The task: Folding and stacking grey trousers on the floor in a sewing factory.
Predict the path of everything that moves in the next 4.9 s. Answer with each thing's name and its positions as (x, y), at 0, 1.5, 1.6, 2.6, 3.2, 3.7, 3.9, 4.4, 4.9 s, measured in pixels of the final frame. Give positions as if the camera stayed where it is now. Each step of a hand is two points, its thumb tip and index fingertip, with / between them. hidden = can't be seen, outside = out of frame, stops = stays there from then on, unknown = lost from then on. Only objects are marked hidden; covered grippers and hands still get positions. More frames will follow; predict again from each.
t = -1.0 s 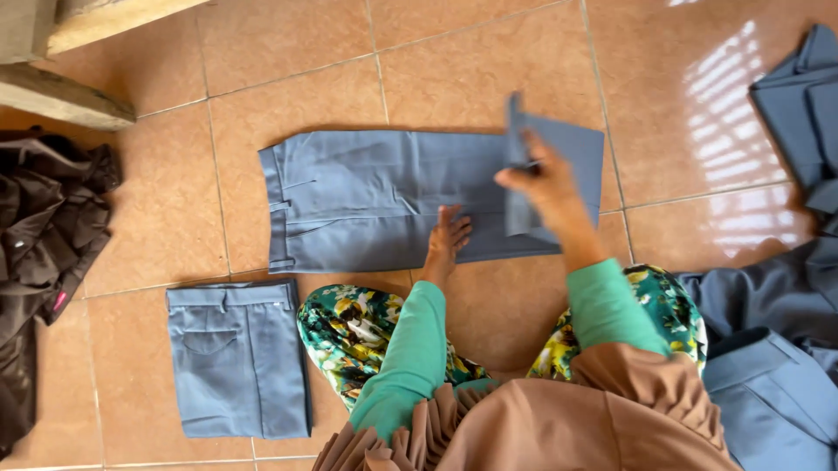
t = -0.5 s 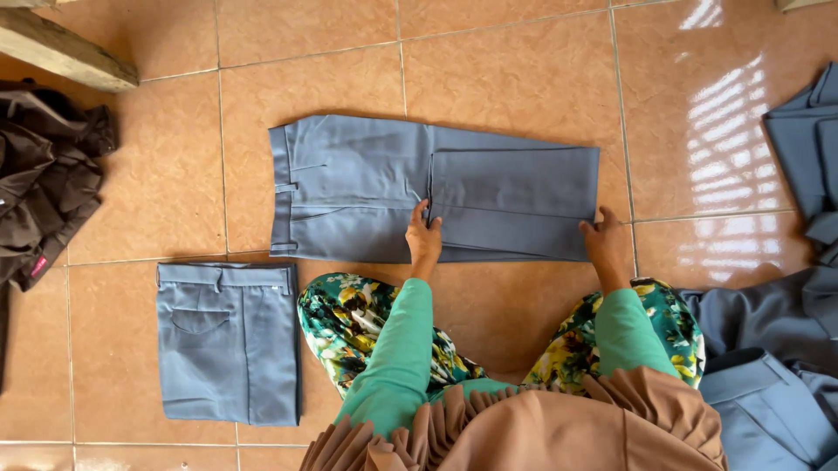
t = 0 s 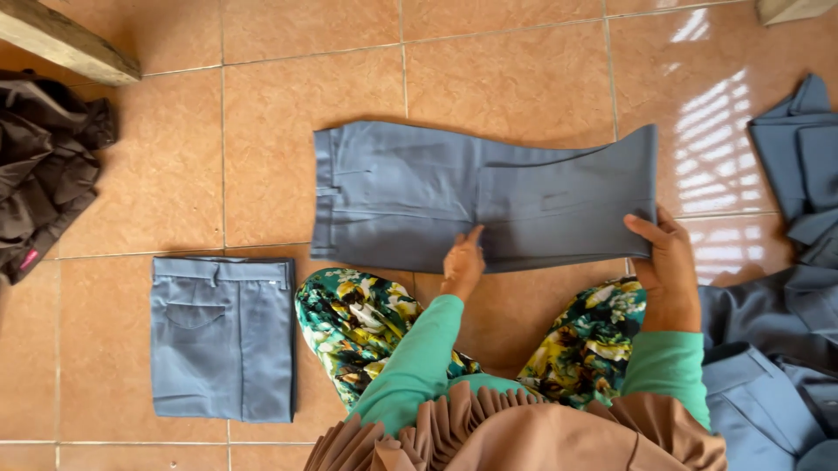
grey trousers: (482, 199) (477, 221) (477, 222) (472, 230) (470, 250) (340, 272) (210, 303) (222, 348) (219, 347)
left hand: (478, 249)/(481, 225) (428, 259)/(399, 253) (433, 258)/(408, 256) (467, 292)/(448, 304) (468, 291)/(449, 280) (290, 322)/(281, 304) (185, 375)/(166, 366) (234, 412)/(216, 417) (248, 400)/(202, 419)
right hand: (626, 218)/(630, 197) (503, 299)/(517, 257) (506, 301)/(519, 257) (501, 284)/(510, 288) (530, 238)/(530, 238) (397, 193)/(403, 164) (251, 233)/(259, 193) (273, 302)/(265, 266) (291, 292)/(282, 254)

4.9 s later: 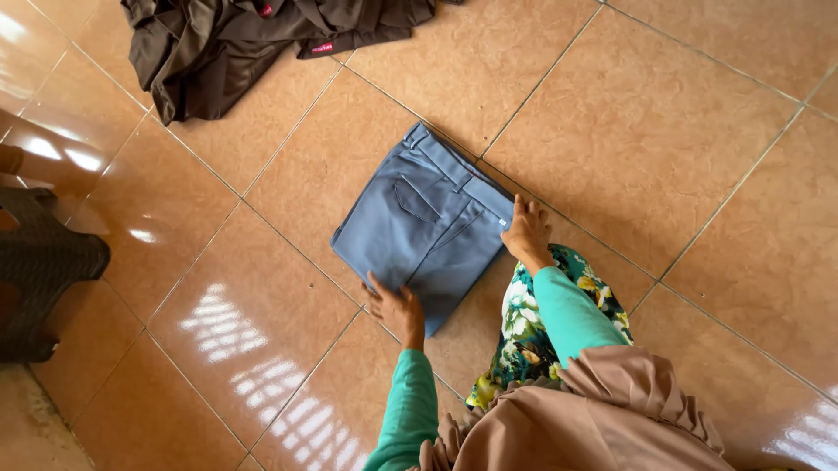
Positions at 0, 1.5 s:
left hand: (404, 287)/(367, 273) (602, 224)/(590, 189)
right hand: (503, 233)/(521, 197) (629, 241)/(659, 211)

